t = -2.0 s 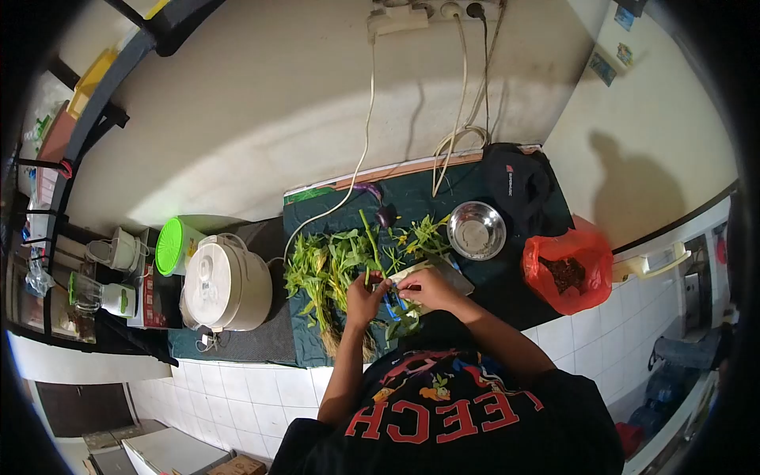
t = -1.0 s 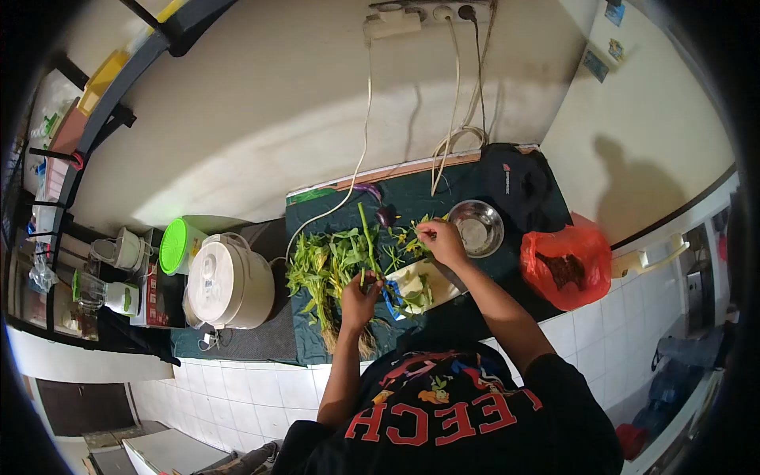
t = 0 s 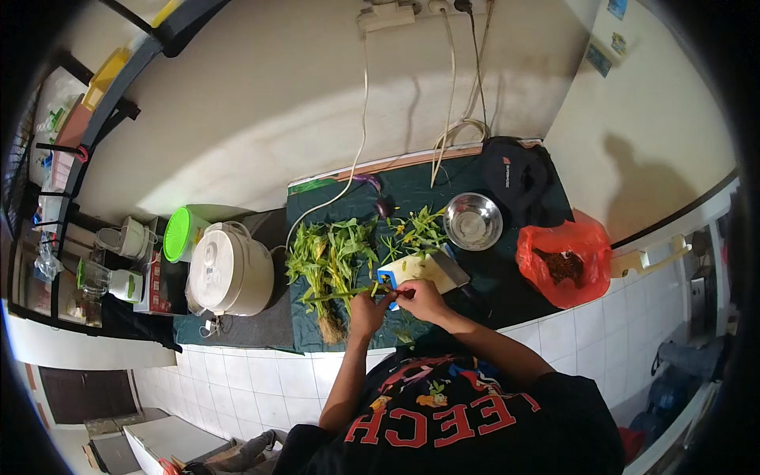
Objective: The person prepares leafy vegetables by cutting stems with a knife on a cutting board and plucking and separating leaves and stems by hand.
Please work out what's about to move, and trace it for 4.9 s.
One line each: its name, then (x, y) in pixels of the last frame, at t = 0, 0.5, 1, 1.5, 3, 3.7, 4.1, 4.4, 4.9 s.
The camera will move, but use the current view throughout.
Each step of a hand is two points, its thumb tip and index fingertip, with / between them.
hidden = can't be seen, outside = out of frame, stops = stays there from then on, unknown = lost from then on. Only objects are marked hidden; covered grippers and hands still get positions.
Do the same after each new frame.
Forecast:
long leafy green stalk: (362, 291) (330, 299) (338, 295) (364, 287) (367, 228) (368, 230) (339, 234) (338, 245) (354, 252)
left hand: (393, 296)/(387, 290) (367, 294)/(365, 292) (374, 294)/(366, 286) (385, 299)/(377, 295) (386, 269)/(385, 266) (381, 267)/(383, 264) (364, 265)/(365, 267) (366, 265)/(367, 270) (367, 262)/(371, 259)
right hand: (396, 299)/(397, 293) (418, 235)/(416, 229) (394, 303)/(391, 298) (398, 299)/(396, 295) (399, 247)/(397, 236) (400, 281)/(403, 280) (415, 222)/(415, 215) (401, 275)/(399, 270) (402, 286)/(401, 285)

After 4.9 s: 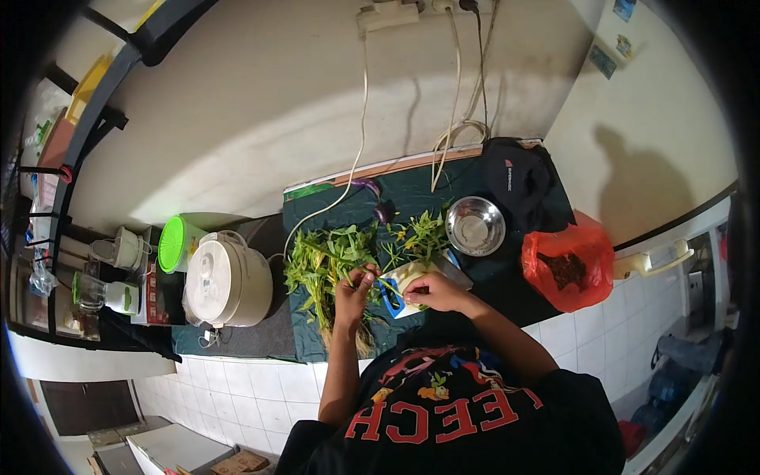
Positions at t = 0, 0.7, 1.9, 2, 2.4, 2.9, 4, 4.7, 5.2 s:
long leafy green stalk: (356, 264) (353, 258) (336, 229) (340, 229) (373, 255) (393, 295) (380, 295) (412, 294) (418, 296)
left hand: (371, 274)/(374, 270) (379, 277)/(381, 274) (365, 271)/(365, 265) (358, 270)/(357, 265) (370, 293)/(365, 287) (378, 322)/(372, 315) (368, 329)/(363, 322) (384, 314)/(378, 309) (388, 314)/(385, 303)
right hand: (408, 298)/(405, 296) (419, 269)/(422, 268) (418, 280)/(426, 278) (423, 268)/(430, 266) (419, 247)/(420, 230) (420, 230)/(417, 220) (438, 296)/(437, 291) (438, 263)/(437, 256) (439, 313)/(437, 294)

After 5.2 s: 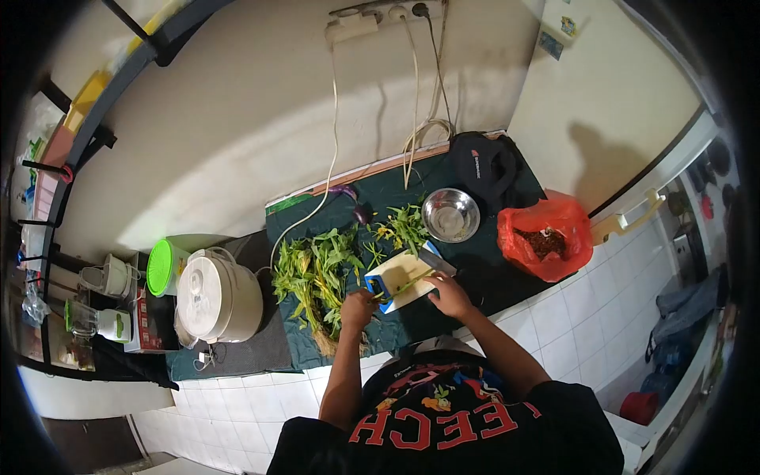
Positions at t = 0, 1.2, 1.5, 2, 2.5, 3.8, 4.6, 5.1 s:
long leafy green stalk: (404, 286) (407, 280) (408, 282) (410, 288) (416, 278) (412, 278) (420, 277) (418, 278)
kitchen knife with black handle: (441, 265) (424, 291) (421, 294) (432, 279) (426, 299) (422, 296) (410, 298) (449, 277)
left hand: (378, 307)/(373, 297) (387, 300)/(392, 297) (387, 302)/(394, 294) (392, 308)/(395, 301) (408, 293)/(408, 287) (404, 297)/(401, 287) (382, 302)/(388, 294) (409, 293)/(410, 286)
right hand: (427, 300)/(421, 280) (435, 319)/(447, 323) (432, 321)/(442, 325) (440, 306)/(449, 306) (439, 327)/(451, 327) (437, 326)/(448, 328) (422, 327)/(435, 328) (458, 309)/(465, 309)

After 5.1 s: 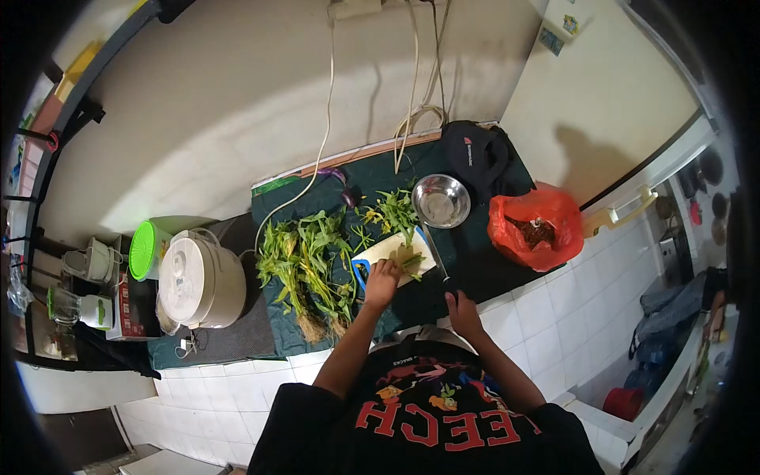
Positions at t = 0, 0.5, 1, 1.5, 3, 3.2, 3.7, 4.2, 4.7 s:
kitchen knife with black handle: (439, 262) (447, 275) (452, 281) (422, 280) hidden hidden hidden (392, 280) (392, 280)
long leafy green stalk: hidden hidden hidden (342, 263) (385, 256) (390, 257) (396, 255) (354, 232) (369, 232)
left hand: (397, 277)/(398, 270) (399, 270)/(403, 260) (357, 249)/(353, 244) (351, 279)/(347, 273) (380, 273)/(381, 264) (384, 276)/(385, 269) (390, 267)/(386, 264) (358, 240)/(359, 238) (371, 245)/(370, 244)
right hand: (448, 295)/(455, 296) (459, 308)/(465, 308) (465, 316)/(471, 319) (443, 307)/(453, 306) (396, 265)/(396, 256) (391, 270)/(390, 267) (401, 269)/(401, 268) (396, 214)/(397, 211) (379, 248)/(380, 245)

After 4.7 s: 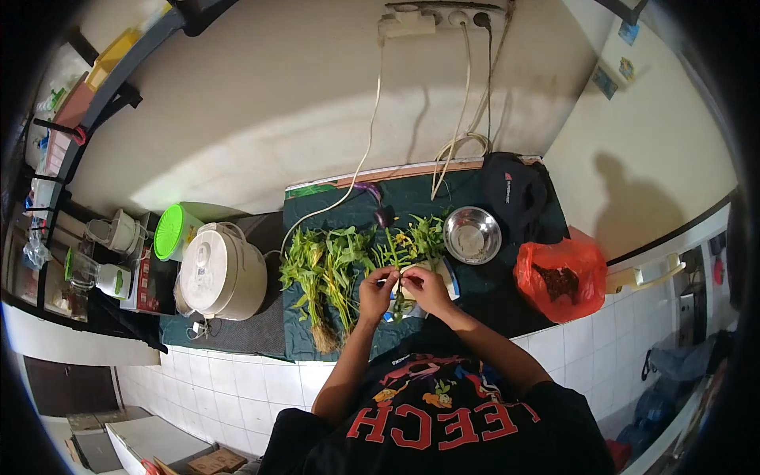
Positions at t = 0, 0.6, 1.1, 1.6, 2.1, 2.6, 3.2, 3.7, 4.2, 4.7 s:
long leafy green stalk: (395, 261) (375, 252) (374, 262) (404, 282) (384, 278) (364, 285) (369, 283) (372, 289) (364, 273) (374, 267)
left hand: (396, 274)/(394, 272) (381, 265)/(384, 265) (383, 274)/(387, 273) (399, 303)/(395, 298) (388, 302)/(383, 296) (375, 294)/(376, 292) (382, 289)/(382, 285) (396, 302)/(387, 293) (383, 302)/(375, 284) (389, 301)/(382, 284)
right hand: (402, 279)/(403, 276) (420, 258)/(420, 257) (400, 290)/(394, 285) (404, 309)/(406, 304) (405, 289)/(408, 288) (430, 228)/(433, 221) (398, 303)/(398, 297) (399, 308)/(401, 306) (422, 236)/(419, 226) (404, 310)/(401, 305)

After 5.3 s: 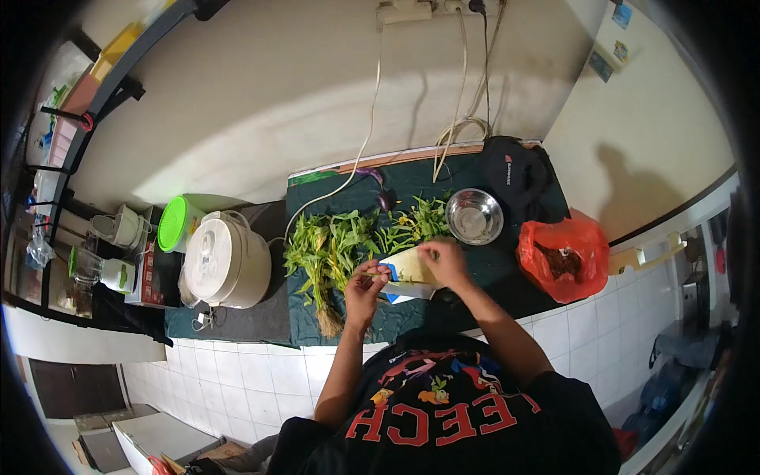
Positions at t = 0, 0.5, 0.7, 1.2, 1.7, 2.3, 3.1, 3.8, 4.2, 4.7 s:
long leafy green stalk: (360, 272) (352, 296) (353, 296) (382, 274) (372, 266) (372, 258) (392, 218) (397, 219) (396, 216) (398, 210)
small pile of plucked leaves: (420, 221) (420, 221) (420, 221) (420, 221) (423, 212) (426, 176) (428, 175) (428, 179) (428, 179) (427, 167)
left hand: (386, 277)/(378, 262) (387, 279)/(378, 265) (389, 278)/(382, 265) (392, 282)/(390, 280) (376, 293)/(377, 293) (381, 276)/(380, 280) (386, 236)/(383, 233) (390, 245)/(383, 239) (391, 242)/(385, 236) (392, 233)/(384, 238)
right hand: (422, 254)/(422, 250) (398, 285)/(397, 278) (401, 289)/(403, 285) (425, 260)/(422, 257) (418, 241)/(415, 240) (427, 208)/(423, 206) (410, 226)/(400, 219) (409, 232)/(406, 230) (416, 227)/(420, 229) (418, 206)/(440, 189)

